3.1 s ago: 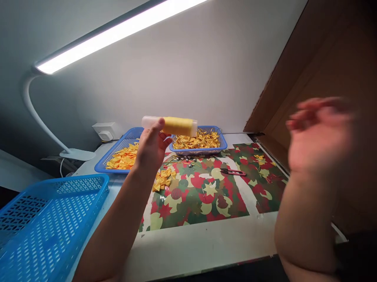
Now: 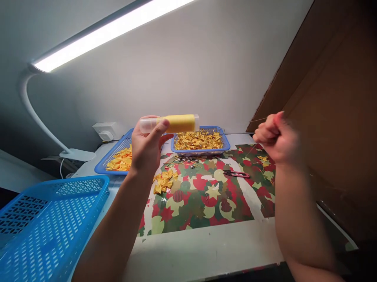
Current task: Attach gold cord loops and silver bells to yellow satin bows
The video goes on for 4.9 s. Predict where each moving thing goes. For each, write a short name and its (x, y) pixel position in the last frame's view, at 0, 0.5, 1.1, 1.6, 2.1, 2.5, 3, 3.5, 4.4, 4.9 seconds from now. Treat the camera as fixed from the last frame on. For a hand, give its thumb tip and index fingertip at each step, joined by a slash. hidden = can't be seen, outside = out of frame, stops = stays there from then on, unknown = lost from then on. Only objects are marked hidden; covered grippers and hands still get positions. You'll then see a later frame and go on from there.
yellow thread spool: (170, 124) (129, 115) (117, 113) (123, 113) (178, 129) (173, 132) (175, 133) (177, 133) (187, 132) (189, 133)
pink and black thread snips: (237, 174) (237, 174) (237, 174) (237, 174) (237, 173) (236, 173) (228, 165) (209, 153) (209, 149) (211, 146)
left hand: (170, 121)/(159, 121) (128, 112)/(120, 113) (109, 105)/(109, 111) (124, 110)/(111, 110) (180, 129)/(169, 125) (173, 122)/(165, 125) (174, 122)/(167, 131) (176, 124)/(169, 130) (190, 142)/(178, 125) (191, 143)/(180, 125)
right hand: (279, 111)/(278, 134) (376, 109)/(350, 133) unknown

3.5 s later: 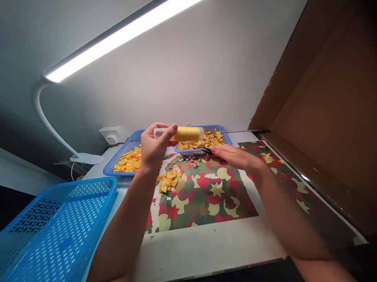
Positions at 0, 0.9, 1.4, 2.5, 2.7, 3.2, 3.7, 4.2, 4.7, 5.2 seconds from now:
yellow thread spool: (179, 134) (190, 132) (192, 133) (194, 136) (195, 136) (192, 135) (192, 143) (203, 148) (292, 133) (304, 141)
pink and black thread snips: (211, 151) (211, 148) (213, 145) (214, 145) (214, 146) (238, 133) (218, 147) (216, 151) (227, 150) (235, 148)
left hand: (178, 125)/(172, 131) (192, 142)/(180, 125) (193, 142)/(182, 126) (193, 145)/(185, 128) (193, 144)/(185, 128) (190, 137)/(181, 128) (192, 135)/(182, 140) (205, 147)/(193, 142) (199, 140)/(194, 137) (201, 143)/(196, 141)
right hand: (209, 148)/(209, 163) (209, 147)/(208, 153) (212, 145)/(212, 152) (211, 145)/(211, 152) (211, 146)/(215, 153) (221, 141)/(227, 137) (204, 151)/(203, 141) (199, 164)/(200, 149) (282, 134)/(285, 135) (293, 141)/(308, 144)

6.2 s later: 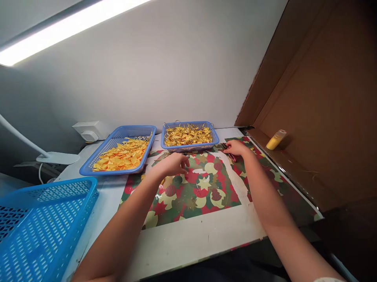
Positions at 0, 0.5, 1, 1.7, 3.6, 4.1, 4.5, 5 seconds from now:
length of yellow thread: hidden hidden hidden (255, 123) hidden (212, 130) (206, 130) (198, 131)
left hand: (185, 173)/(187, 169) (191, 172)/(190, 174) (194, 155)/(191, 160) (197, 148)/(188, 162) unknown
right hand: (223, 150)/(224, 148) (228, 144)/(230, 145) (191, 164)/(194, 164) (301, 95)/(298, 98) unknown

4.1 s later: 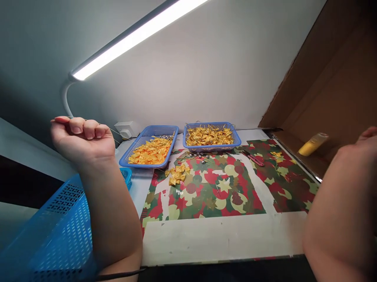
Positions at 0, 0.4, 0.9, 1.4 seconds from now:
length of yellow thread: (236, 130) (231, 130) (223, 131) (212, 131)
left hand: (65, 121)/(71, 124) (125, 106)/(129, 119) (202, 144)/(190, 161) (174, 127)/(161, 143)

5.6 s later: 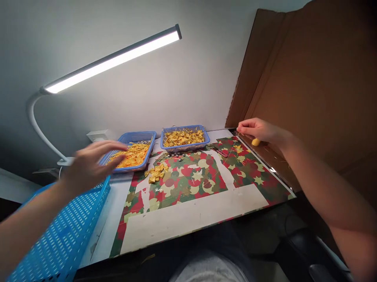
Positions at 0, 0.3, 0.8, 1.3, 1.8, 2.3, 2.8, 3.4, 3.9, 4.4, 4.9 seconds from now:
length of yellow thread: hidden (214, 145) (201, 161) (192, 171) (182, 171) (183, 172) (186, 171) (189, 169) (183, 176) (188, 171) (182, 173)
left hand: (146, 155)/(147, 148) (218, 143)/(216, 154) (188, 168)/(178, 174) (179, 167)/(169, 179) (176, 169)/(167, 183) (178, 169)/(170, 183) (180, 170)/(170, 184) (179, 171)/(168, 185) stops
right hand: (233, 130)/(247, 135) (207, 141)/(217, 144) (212, 153)/(218, 159) (197, 169)/(197, 170) (186, 171)/(185, 173) (187, 172)/(187, 174) (192, 169)/(193, 171) (200, 166)/(200, 168) (185, 179)/(184, 172) (196, 170)/(198, 174) (188, 171)/(184, 170)

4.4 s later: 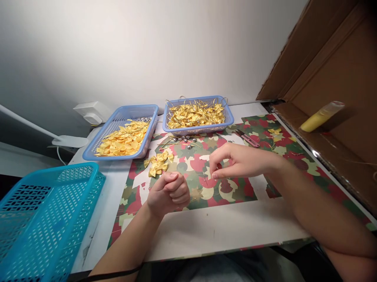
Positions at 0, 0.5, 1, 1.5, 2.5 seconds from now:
length of yellow thread: (199, 177) (190, 178) (187, 178) (199, 177) (188, 183)
right hand: (212, 177)/(216, 182) (200, 177)/(194, 173) (197, 176)/(192, 183) (221, 180)/(218, 184) (188, 191)/(201, 193)

